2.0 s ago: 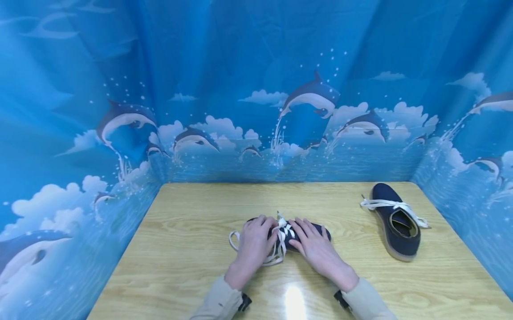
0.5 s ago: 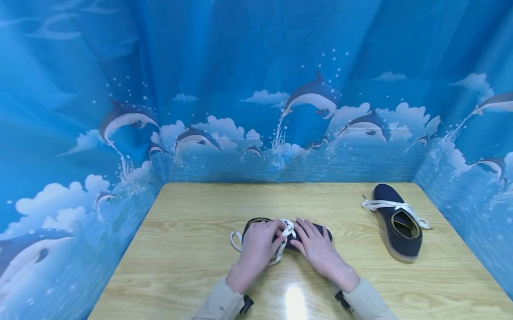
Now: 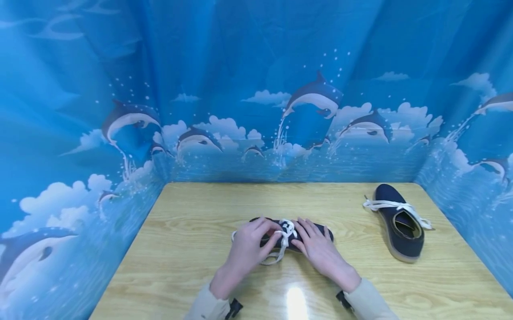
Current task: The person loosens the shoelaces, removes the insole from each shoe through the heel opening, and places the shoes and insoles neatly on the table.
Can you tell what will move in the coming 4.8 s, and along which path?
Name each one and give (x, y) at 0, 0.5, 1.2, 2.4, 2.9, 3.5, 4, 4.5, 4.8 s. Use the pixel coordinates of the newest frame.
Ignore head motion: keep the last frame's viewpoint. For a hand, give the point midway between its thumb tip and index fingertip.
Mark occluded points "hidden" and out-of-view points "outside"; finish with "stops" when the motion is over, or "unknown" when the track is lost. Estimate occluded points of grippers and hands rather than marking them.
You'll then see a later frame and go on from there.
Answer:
left hand: (280, 232) (283, 237) (279, 206) (279, 228) (281, 205) (275, 221) (269, 231) (271, 212) (277, 207)

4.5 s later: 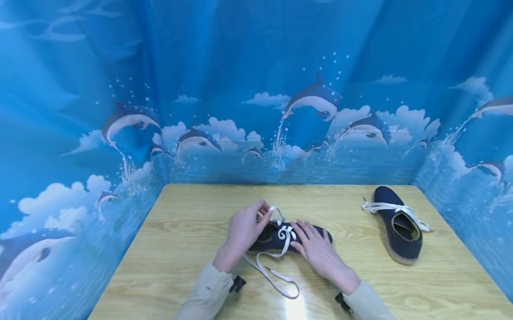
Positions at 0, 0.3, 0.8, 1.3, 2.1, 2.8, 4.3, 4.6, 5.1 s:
left hand: (271, 214) (276, 208) (266, 242) (272, 202) (264, 220) (263, 226) (267, 228) (267, 225) (254, 217)

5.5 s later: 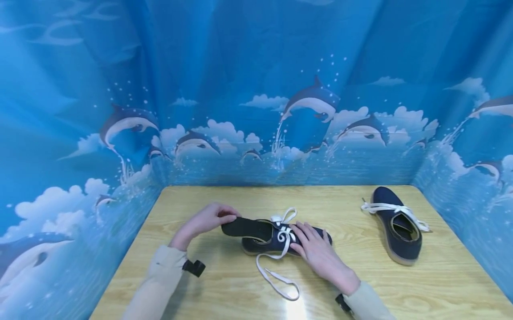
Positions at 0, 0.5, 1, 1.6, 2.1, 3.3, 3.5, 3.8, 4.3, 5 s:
black insole: (247, 228) (255, 231) (254, 232) (251, 231) (250, 231) (237, 215) (234, 208) (222, 211) (220, 229) (216, 229)
left hand: (239, 216) (261, 237) (258, 239) (253, 236) (253, 237) (231, 219) (228, 214) (222, 214) (218, 240) (217, 245)

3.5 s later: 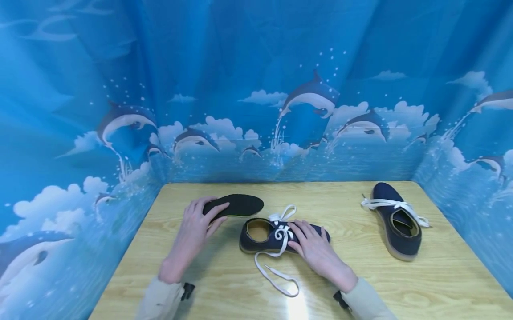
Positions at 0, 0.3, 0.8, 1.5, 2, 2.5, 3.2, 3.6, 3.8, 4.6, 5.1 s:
navy canvas shoe with white laces: (285, 236) (284, 236) (284, 236) (284, 237) (284, 236) (284, 236) (284, 237) (284, 237) (285, 236) (294, 245) (294, 244)
black insole: (232, 205) (221, 208) (219, 226) (215, 227) (211, 220) stops
left hand: (227, 212) (221, 212) (218, 237) (217, 243) (214, 233) (225, 220) (272, 221) (270, 223) (271, 223) (273, 242) (274, 240)

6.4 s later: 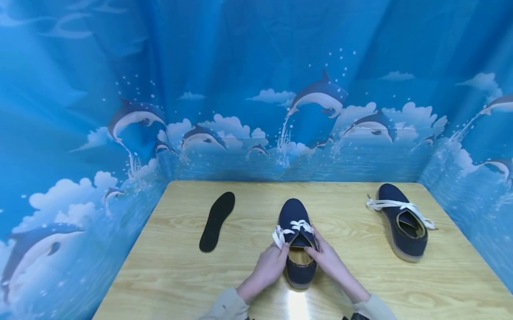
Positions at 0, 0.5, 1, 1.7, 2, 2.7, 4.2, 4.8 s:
navy canvas shoe with white laces: (297, 242) (321, 231) (332, 218) (338, 213) stops
navy canvas shoe with white laces: (402, 222) (402, 222) (402, 222) (402, 222) (402, 222) (402, 223) (390, 234) (391, 234)
left hand: (289, 243) (310, 226) (321, 217) (326, 211) (322, 211) (313, 217) (358, 237) (383, 252)
right hand: (309, 236) (333, 225) (346, 212) (351, 206) (359, 203) (402, 227) (402, 211) (402, 219)

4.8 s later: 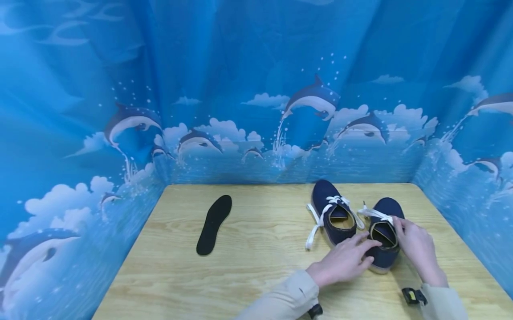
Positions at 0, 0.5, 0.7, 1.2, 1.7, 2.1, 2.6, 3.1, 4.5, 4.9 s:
navy canvas shoe with white laces: (386, 234) (382, 241) (377, 248) (376, 250) (371, 254) (362, 260) (355, 262) (349, 262) (294, 263) (284, 257)
left hand: (377, 251) (368, 253) (360, 253) (363, 248) (355, 253) (340, 254) (335, 255) (328, 255) (267, 249) (258, 245)
right hand: (396, 219) (394, 227) (393, 229) (397, 223) (396, 231) (391, 240) (381, 252) (372, 260) (326, 267) (315, 257)

